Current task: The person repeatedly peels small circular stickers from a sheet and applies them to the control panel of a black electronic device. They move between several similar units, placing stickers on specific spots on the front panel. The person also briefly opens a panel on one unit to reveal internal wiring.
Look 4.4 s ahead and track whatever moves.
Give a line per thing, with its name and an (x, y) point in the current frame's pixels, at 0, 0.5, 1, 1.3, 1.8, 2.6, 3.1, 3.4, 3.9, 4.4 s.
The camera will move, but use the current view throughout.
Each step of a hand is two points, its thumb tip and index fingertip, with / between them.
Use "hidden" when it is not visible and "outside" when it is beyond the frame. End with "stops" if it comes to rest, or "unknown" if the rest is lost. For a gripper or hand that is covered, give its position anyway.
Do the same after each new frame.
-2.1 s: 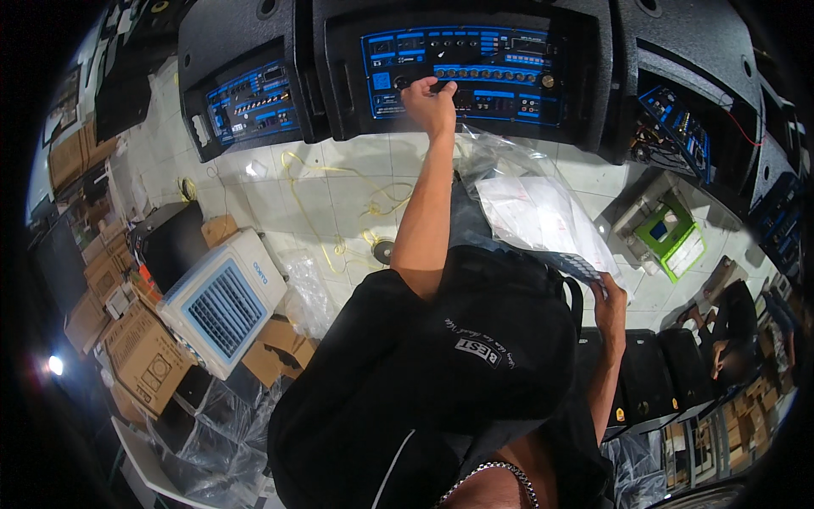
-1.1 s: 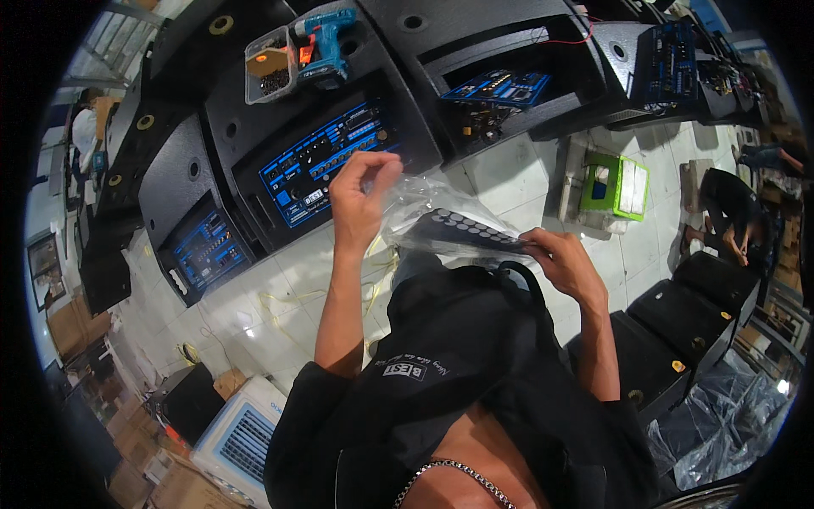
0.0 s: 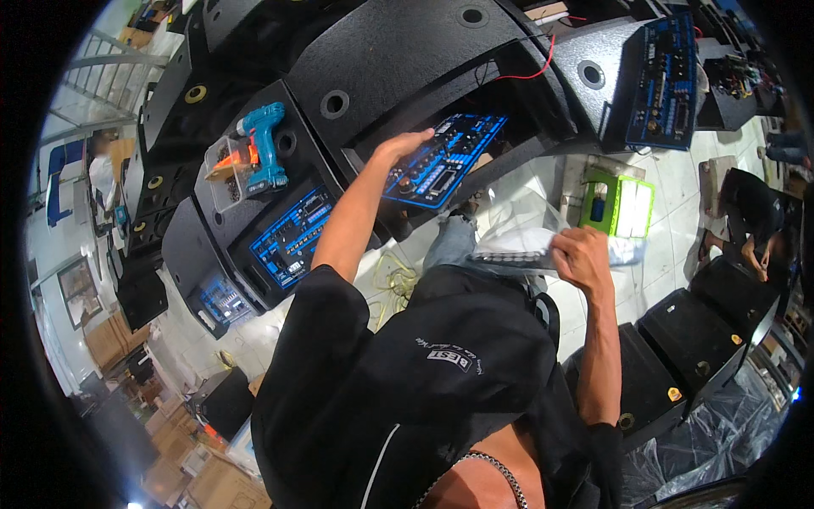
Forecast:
sheet of round stickers with clear plastic bag: (541, 244) (512, 199) (519, 201) (543, 200) (548, 196) (507, 94) (482, 76) (467, 72) (505, 191) (582, 265)
black and blue amplifier control panel: (443, 159) (446, 168) (451, 172) (446, 175) (438, 178) (383, 57) (368, 65) (365, 40) (379, 57) (379, 57)
left hand: (436, 129)/(429, 147) (420, 139)/(419, 149) (419, 143)/(420, 150) (412, 142)/(414, 152) (397, 155)/(411, 162) (370, 57)/(377, 63) (346, 47)/(352, 58) (322, 53)/(333, 61) (468, 239)/(474, 169) (550, 275)/(559, 266)
right hand: (557, 250)/(560, 249) (478, 147)/(482, 172) (480, 168)/(493, 183) (476, 173)/(491, 191) (463, 183)/(475, 212) (387, 29)/(404, 43) (358, 39)/(372, 44) (342, 36)/(369, 48) (537, 161)/(545, 173) (614, 285)/(619, 272)

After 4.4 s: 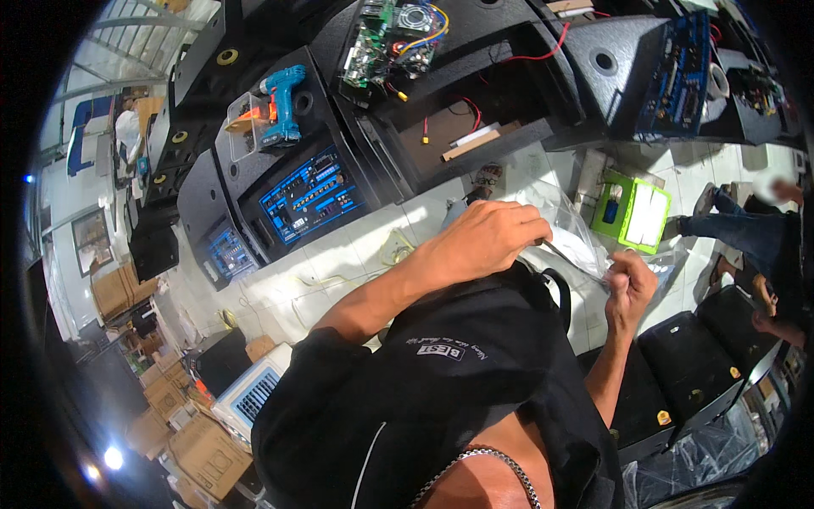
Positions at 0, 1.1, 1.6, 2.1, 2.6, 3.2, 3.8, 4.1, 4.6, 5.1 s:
sheet of round stickers with clear plastic bag: (570, 242) (643, 284) (644, 311) (631, 298) (622, 315) (620, 318) (610, 308) (591, 238) (597, 218) (589, 265)
small round sticker: hidden hidden hidden hidden hidden hidden (623, 313) (548, 212) (328, 55) (394, 11)
left hand: (534, 246)/(544, 237) (681, 180)/(665, 169) (651, 314)/(670, 315) (639, 327)/(649, 322) (629, 328)/(639, 325) (621, 330)/(628, 333) (618, 314)/(622, 307) (531, 214)/(533, 201) (316, 57)/(334, 56) (385, 8)/(395, 10)
right hand: (603, 268)/(612, 259) (652, 324)/(652, 308) (647, 336)/(640, 318) (628, 330)/(630, 320) (618, 332)/(632, 319) (613, 336)/(631, 321) (618, 315)/(632, 298) (634, 276)/(644, 263) (631, 275)/(638, 273) (593, 312)/(601, 314)

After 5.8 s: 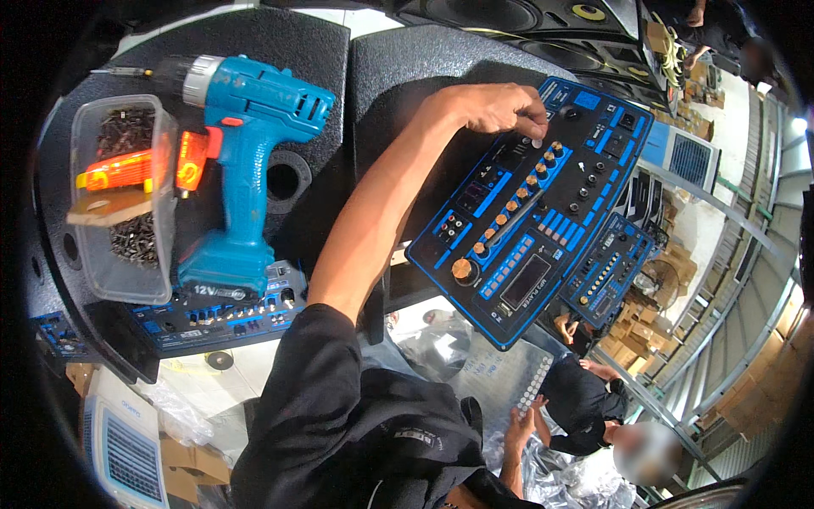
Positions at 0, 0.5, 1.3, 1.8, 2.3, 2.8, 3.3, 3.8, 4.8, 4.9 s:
sheet of round stickers with clear plastic bag: (506, 375) (494, 383) (481, 385) (475, 387) (474, 388) (467, 385) (479, 367) (506, 363) (562, 413) (562, 414)
left hand: (542, 138)/(537, 131) (548, 152)/(543, 144) (547, 154)/(544, 146) (540, 158)/(539, 144) (541, 141)/(541, 124) (541, 152)/(534, 126) (524, 93)/(515, 89) (633, 382)/(634, 377) (558, 418)/(567, 416) (559, 418)/(567, 416)
right hand: (516, 409)/(520, 410) (516, 414)/(522, 410) (511, 411)/(516, 414) (506, 408)/(510, 411) (499, 410)/(505, 409) (494, 409)/(499, 411) (495, 401)/(500, 400) (513, 395)/(514, 391) (551, 420)/(556, 413) (551, 420)/(556, 414)

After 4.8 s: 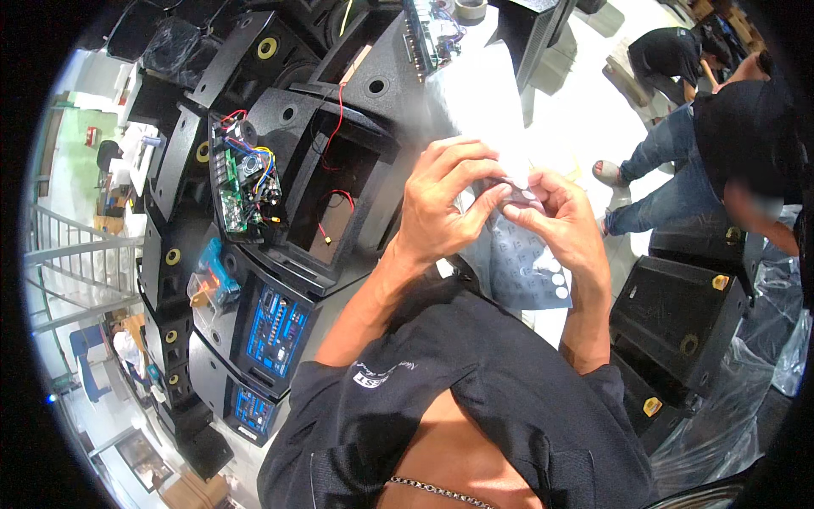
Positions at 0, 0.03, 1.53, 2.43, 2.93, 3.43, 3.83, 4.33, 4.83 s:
sheet of round stickers with clear plastic bag: (502, 178) (503, 177) (505, 202) (499, 206) (496, 188) (580, 249) (561, 284) (555, 305) (559, 304)
small round sticker: hidden hidden hidden (517, 208) (477, 162) (391, 76) (410, 37) (419, 31) (419, 29)
left hand: (503, 192)/(500, 172) (505, 190)/(502, 171) (506, 204)/(507, 192) (503, 205)/(505, 198) (466, 158)/(474, 161) (388, 75)/(395, 80) (415, 38)/(420, 40) (428, 31)/(433, 33) (432, 33)/(435, 28)
right hand: (508, 211)/(512, 189) (510, 209)/(515, 189) (518, 223)/(521, 204) (520, 225)/(526, 202) (557, 210)/(561, 199) (607, 279)/(611, 273) (580, 323)/(584, 312) (571, 348)/(578, 335) (569, 350)/(577, 337)

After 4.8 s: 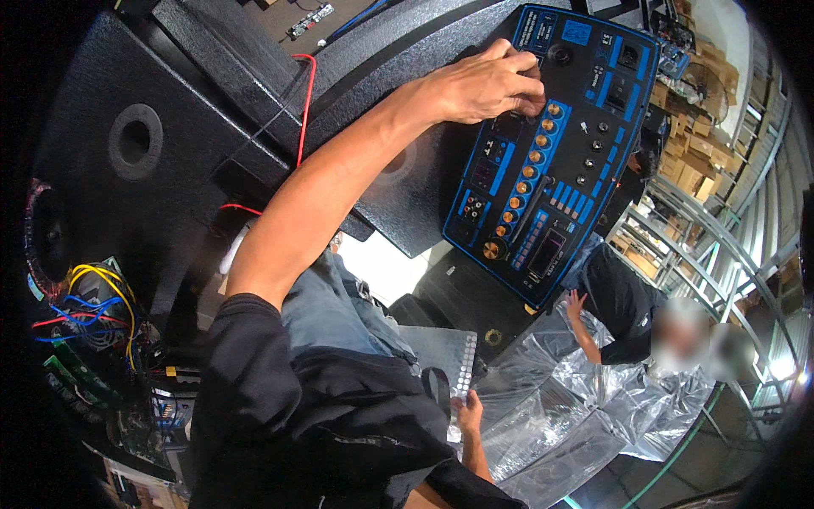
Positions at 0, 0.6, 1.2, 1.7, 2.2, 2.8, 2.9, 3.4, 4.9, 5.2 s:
sheet of round stickers with clear plastic bag: (441, 360) (437, 362) (432, 356) (435, 354) (431, 347) (429, 340) (430, 334) (467, 331) (608, 329) (606, 326)
left hand: (528, 111)/(532, 95) (531, 111)/(536, 92) (531, 113)/(530, 103) (535, 106)/(531, 80) (532, 101)/(516, 79) (495, 64)/(486, 71) (493, 74)/(483, 80) (561, 321)/(556, 318) (608, 334)/(615, 333) (611, 326)/(615, 324)
right hand: (453, 401)/(458, 393) (449, 400)/(454, 392) (447, 397)/(452, 390) (450, 393)/(454, 386) (444, 386)/(449, 378) (442, 359)/(451, 351) (445, 352)/(454, 344) (476, 345)/(482, 338) (601, 340)/(605, 331) (602, 328)/(606, 320)

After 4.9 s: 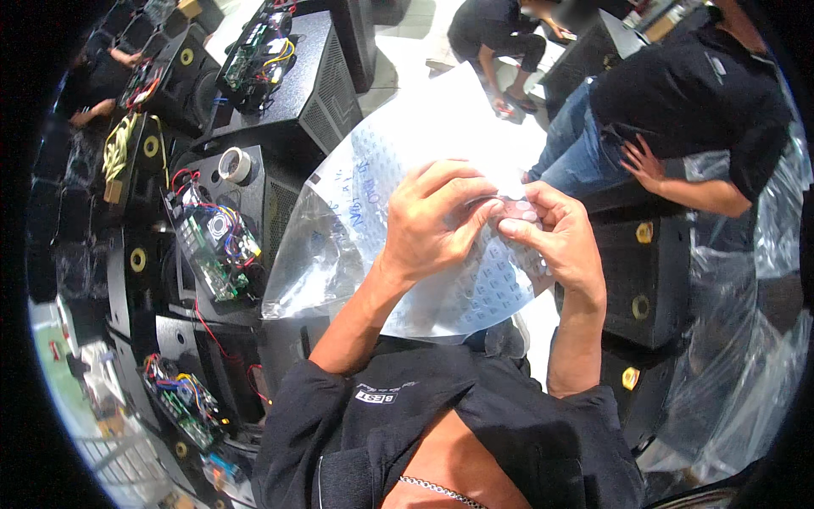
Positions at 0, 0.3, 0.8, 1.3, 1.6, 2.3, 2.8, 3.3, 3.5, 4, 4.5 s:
sheet of round stickers with clear plastic bag: (439, 210) (534, 183) (583, 167) (550, 137) (478, 79) (417, 49) (402, 42) outside (443, 8) (428, 32) (439, 29)
small round sticker: hidden hidden hidden hidden hidden hidden (415, 18) (356, 18) (359, 21) (284, 16) (217, 61)
left hand: (493, 205)/(489, 187) (566, 165)/(564, 153) (603, 146)/(602, 137) (567, 116)/(562, 107) (513, 64)/(508, 56) (438, 38)/(432, 33) (414, 21)/(408, 23) (358, 15)/(353, 23) (359, 19)/(355, 26) (278, 12)/(275, 21) (214, 60)/(218, 65)
right hand: (505, 226)/(504, 201) (570, 186)/(565, 165) (605, 163)/(599, 144) (575, 131)/(565, 115) (522, 75)/(514, 65) (453, 44)/(442, 39) (432, 28)/(417, 26) outside outside (451, 19)/(445, 14) (457, 22)/(449, 19)

